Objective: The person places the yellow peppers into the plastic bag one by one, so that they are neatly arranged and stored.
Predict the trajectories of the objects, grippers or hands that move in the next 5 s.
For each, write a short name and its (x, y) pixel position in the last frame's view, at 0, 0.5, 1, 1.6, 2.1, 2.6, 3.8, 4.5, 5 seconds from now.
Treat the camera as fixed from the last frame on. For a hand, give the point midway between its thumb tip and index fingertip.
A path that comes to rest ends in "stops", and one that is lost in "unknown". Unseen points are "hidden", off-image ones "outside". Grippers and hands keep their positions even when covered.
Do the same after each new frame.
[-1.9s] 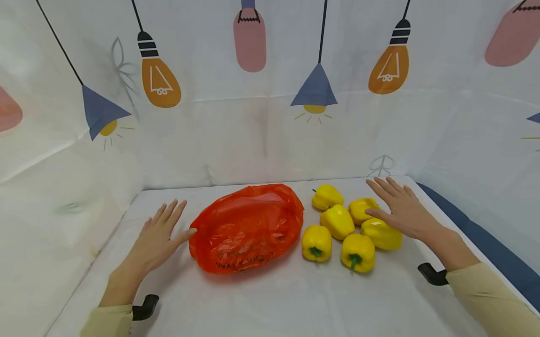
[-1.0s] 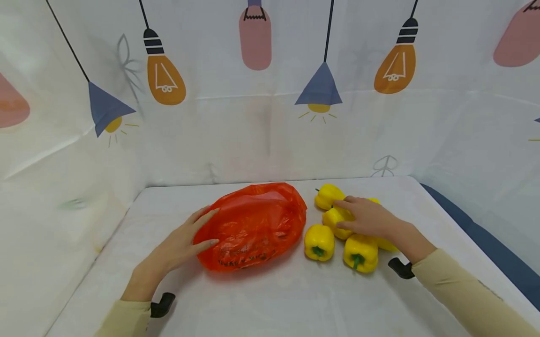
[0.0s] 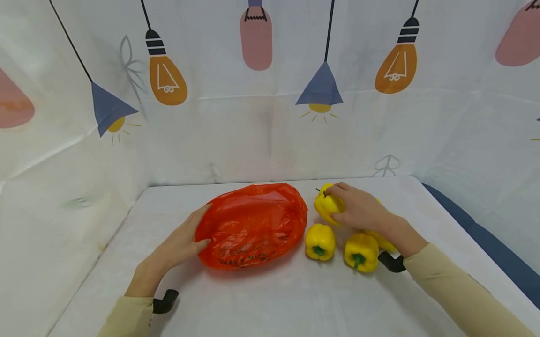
yellow bell pepper: (329, 208) (299, 197) (256, 208) (229, 211) stops
yellow bell pepper: (328, 190) (328, 190) (328, 190) (328, 190) (328, 190) (328, 190) (325, 196) (277, 186) (254, 203)
right hand: (331, 206) (302, 197) (261, 208) (231, 214) (237, 205) (271, 189) (321, 193) (276, 186) (252, 203)

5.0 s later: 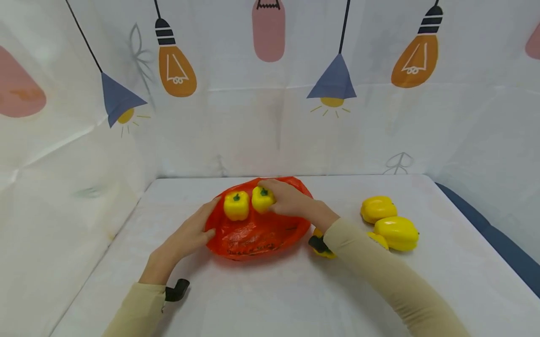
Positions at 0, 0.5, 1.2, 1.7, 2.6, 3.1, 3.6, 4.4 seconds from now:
yellow bell pepper: (378, 209) (378, 209) (378, 209) (378, 209) (382, 209) (371, 202) (341, 184) (288, 185)
right hand: (261, 199) (263, 200) (274, 191) (326, 196) (384, 206) (370, 203) (340, 184) (286, 186)

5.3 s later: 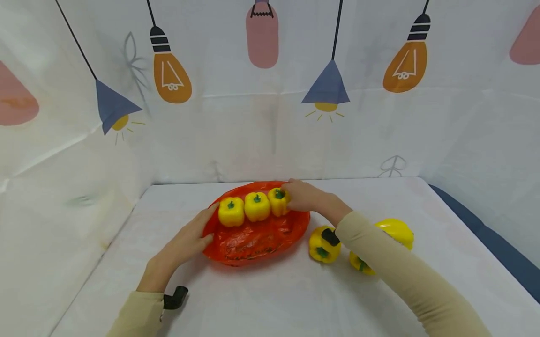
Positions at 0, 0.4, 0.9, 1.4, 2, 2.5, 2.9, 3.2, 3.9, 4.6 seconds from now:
yellow bell pepper: (324, 245) (324, 245) (324, 245) (324, 245) (325, 250) (311, 256) (272, 232) (245, 230) (236, 235) (237, 234)
right hand: (284, 200) (292, 199) (306, 210) (326, 249) (325, 254) (306, 259) (269, 236) (244, 233) (235, 237) (287, 234)

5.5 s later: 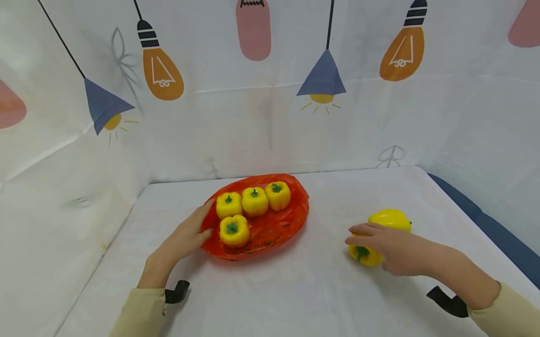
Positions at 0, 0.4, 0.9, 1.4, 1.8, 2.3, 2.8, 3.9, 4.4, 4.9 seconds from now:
yellow bell pepper: (365, 249) (361, 249) (343, 242) (309, 208) (272, 216) (258, 223) stops
yellow bell pepper: (391, 223) (391, 223) (391, 223) (391, 223) (391, 223) (391, 223) (391, 223) (391, 223) (390, 227) (378, 220)
right hand: (367, 257) (363, 253) (343, 247) (312, 211) (275, 214) (259, 223) (263, 224) (372, 221) (392, 226) (376, 220)

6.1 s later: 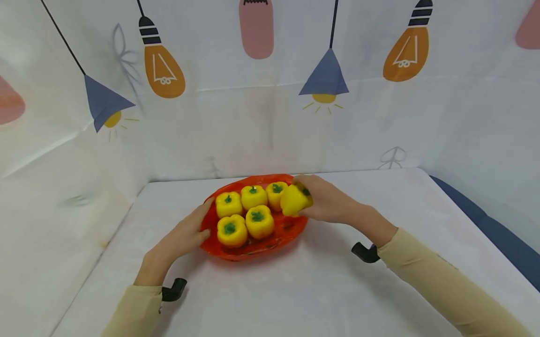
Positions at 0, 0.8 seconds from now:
yellow bell pepper: (295, 200) (283, 214)
right hand: (295, 199) (280, 216)

